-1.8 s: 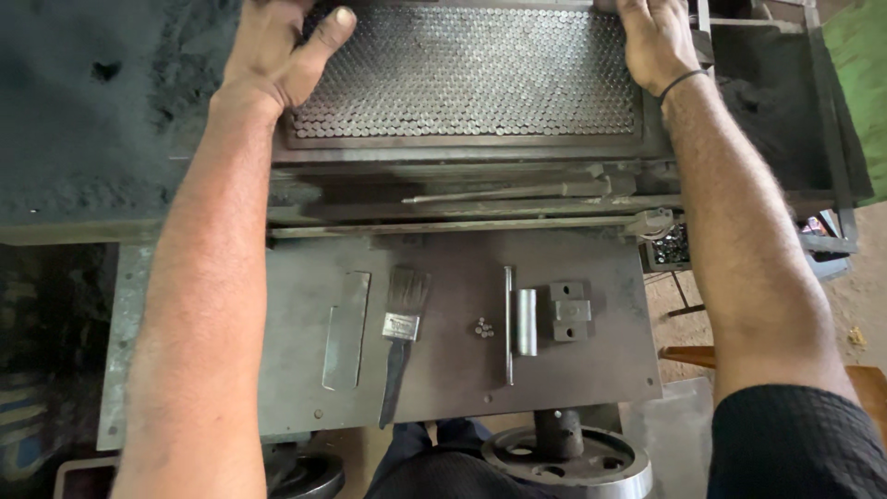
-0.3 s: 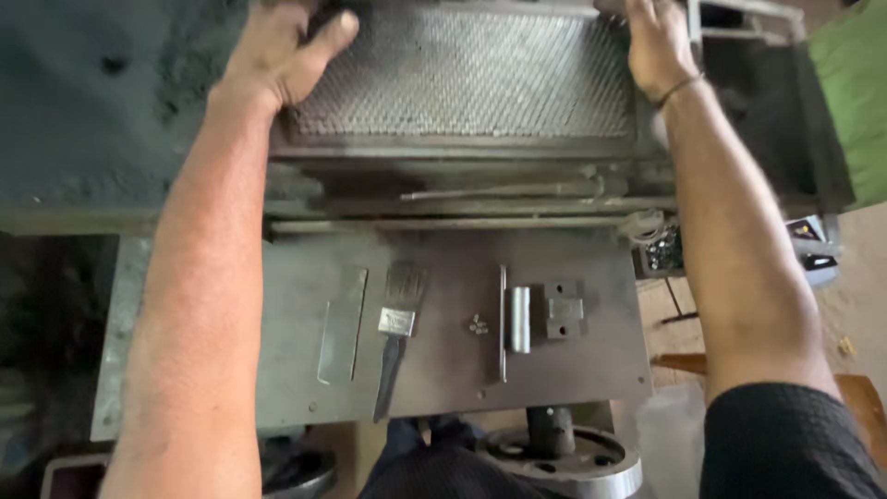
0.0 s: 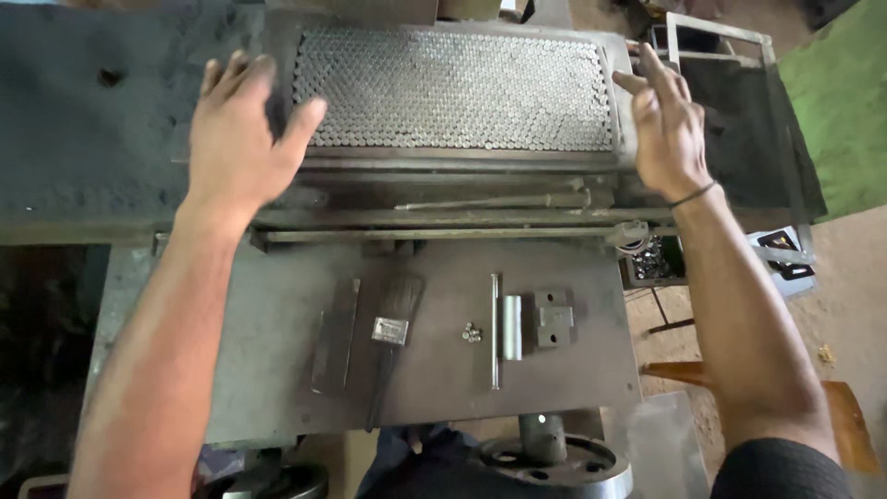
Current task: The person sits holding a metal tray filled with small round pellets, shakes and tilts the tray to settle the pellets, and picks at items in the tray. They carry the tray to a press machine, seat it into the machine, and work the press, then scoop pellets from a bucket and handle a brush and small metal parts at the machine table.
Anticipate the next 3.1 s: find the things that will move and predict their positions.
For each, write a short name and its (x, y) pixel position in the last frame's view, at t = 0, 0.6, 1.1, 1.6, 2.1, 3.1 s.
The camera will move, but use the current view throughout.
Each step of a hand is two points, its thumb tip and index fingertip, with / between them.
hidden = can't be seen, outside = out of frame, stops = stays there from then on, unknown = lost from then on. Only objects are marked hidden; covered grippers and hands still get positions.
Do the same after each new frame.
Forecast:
left hand: (320, 109)/(275, 64) (327, 168)/(279, 133) (329, 167)/(279, 131) (329, 167)/(281, 132) (330, 167)/(282, 131) (332, 165)/(297, 138)
right hand: (644, 81)/(649, 46) (638, 73)/(655, 29) (640, 67)/(651, 24) (614, 41)/outside (633, 4)/outside (507, 157)/(485, 125)

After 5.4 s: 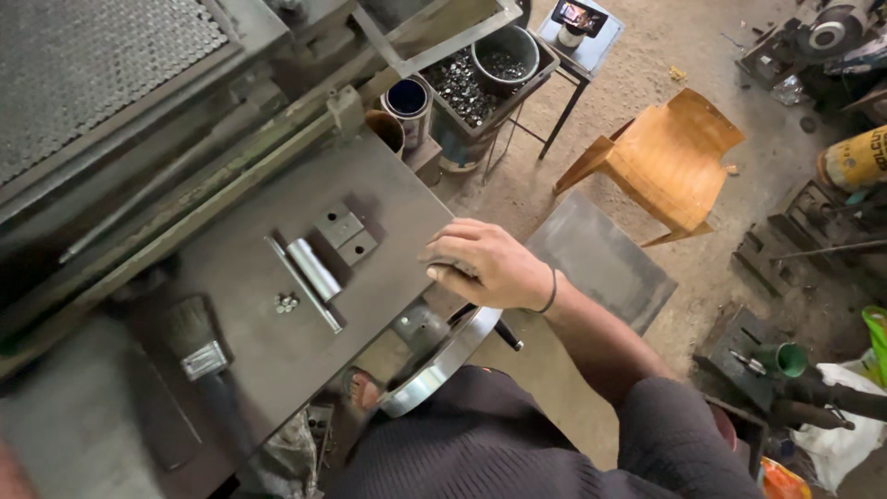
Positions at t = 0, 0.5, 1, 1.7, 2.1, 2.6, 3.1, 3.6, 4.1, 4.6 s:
short thick steel cylinder: (313, 269) (313, 269) (313, 269) (313, 269) (302, 246) (274, 190) (170, 55) (168, 60) (170, 56) outside
right hand: (431, 274)/(425, 258) (389, 351)/(379, 335) (387, 354)/(384, 337) (322, 272)/(322, 252) (294, 260)/(294, 222) (269, 177)/(242, 155) (172, 57)/(172, 24) (178, 63)/(177, 42) (173, 60)/(174, 34) outside

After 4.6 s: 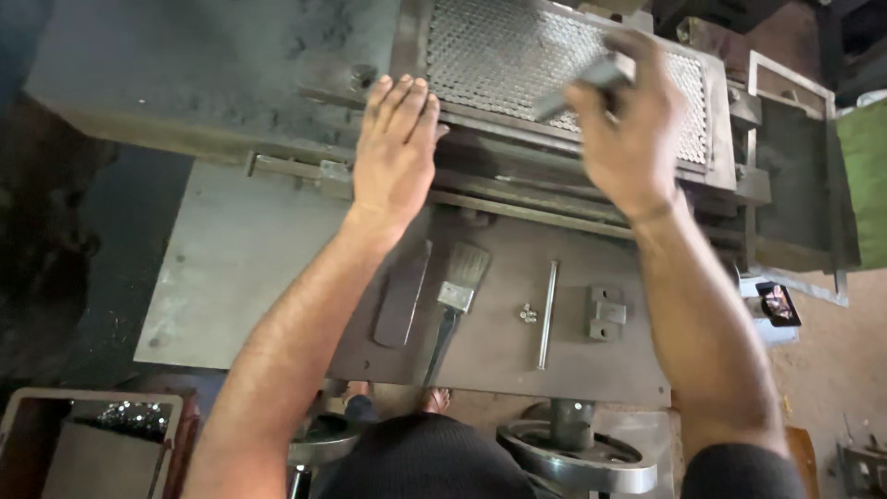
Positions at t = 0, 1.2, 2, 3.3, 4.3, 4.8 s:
short thick steel cylinder: (582, 87) hidden hidden (575, 316) (586, 318) (586, 318)
long metal lever handle: (561, 191) (561, 191) (561, 191) (561, 191) (609, 208) (693, 209)
left hand: (442, 132)/(431, 96) (433, 130)/(428, 104) (423, 128)/(429, 111) (436, 139)/(431, 112) (450, 134)/(446, 101) (442, 145)/(444, 115)

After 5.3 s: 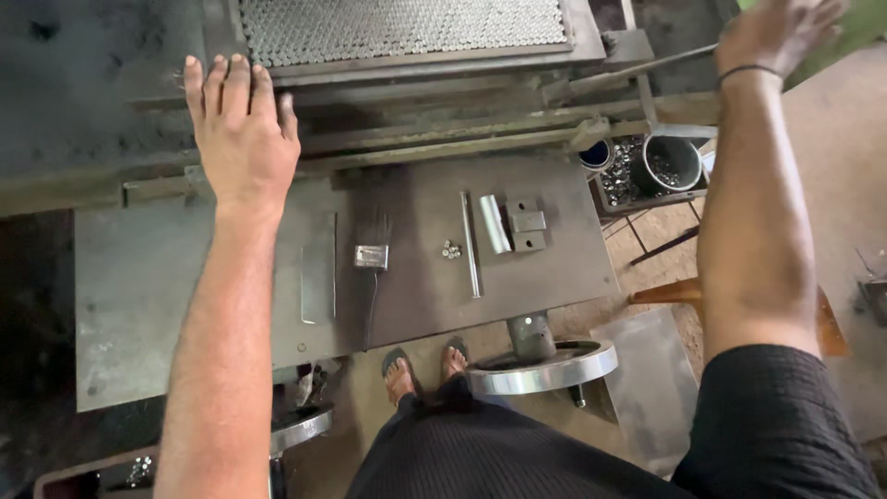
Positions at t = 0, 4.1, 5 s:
long metal lever handle: (644, 67) (635, 86) (635, 86)
left hand: (278, 107)/(255, 76) (563, 110)/(552, 70) (513, 203)/(527, 213)
right hand: (757, 3)/outside (653, 248)/(644, 252) (552, 224)/(540, 216)

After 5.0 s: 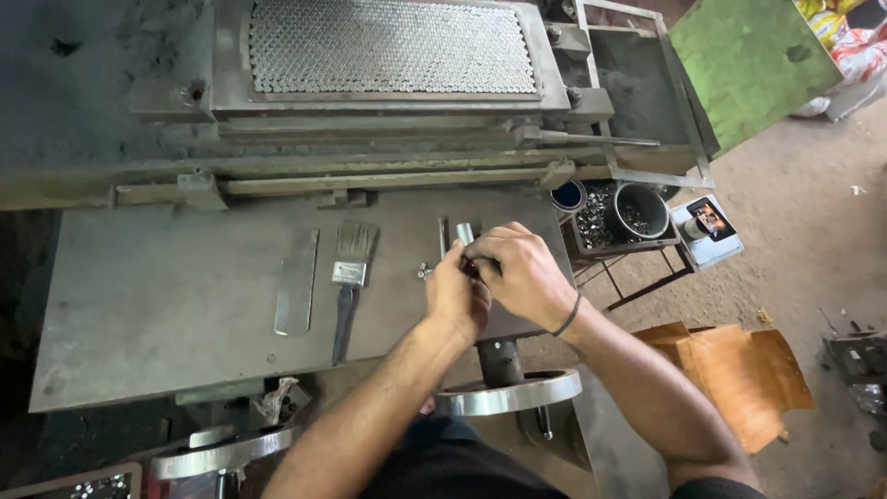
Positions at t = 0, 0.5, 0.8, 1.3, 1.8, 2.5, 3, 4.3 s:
short thick steel cylinder: (466, 236) (466, 236) (466, 236) (466, 236) (466, 236) (476, 227) (585, 11) (553, 26)
handful of small metal pellets: (467, 263) (457, 242) (426, 250) (369, 268) (364, 268) hidden hidden hidden
left hand: (455, 241)/(467, 252) (446, 241)/(451, 232) (424, 248)/(428, 237) (365, 266)/(372, 253) (360, 270)/(365, 256) (348, 275)/(356, 274) (348, 277)/(355, 276) (350, 283)/(357, 280)
right hand: (479, 261)/(467, 253) (562, 86)/(560, 74) (554, 55)/(556, 48) (535, 45)/(538, 44) (513, 126)/(511, 129) (466, 217)/(463, 198) outside outside

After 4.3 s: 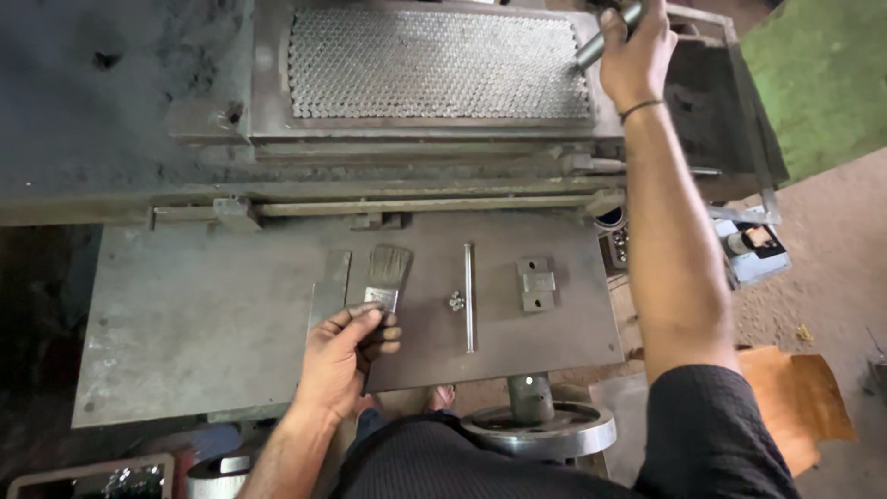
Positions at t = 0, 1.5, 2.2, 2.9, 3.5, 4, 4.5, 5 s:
short thick steel cylinder: (607, 39) (661, 5) (603, 36) (440, 297) (536, 199) (628, 108) (626, 87) (623, 45)
left hand: (372, 315)/(379, 310) (379, 312)/(386, 307) (381, 317)/(385, 311) (393, 300)/(405, 300) (399, 318)/(408, 296) (379, 311)/(393, 306) stops
right hand: (612, 9)/outside outside (606, 21)/outside (407, 308)/(405, 293) (503, 195)/(509, 192) (593, 60)/(612, 55) (589, 46)/(595, 44) (623, 35)/outside

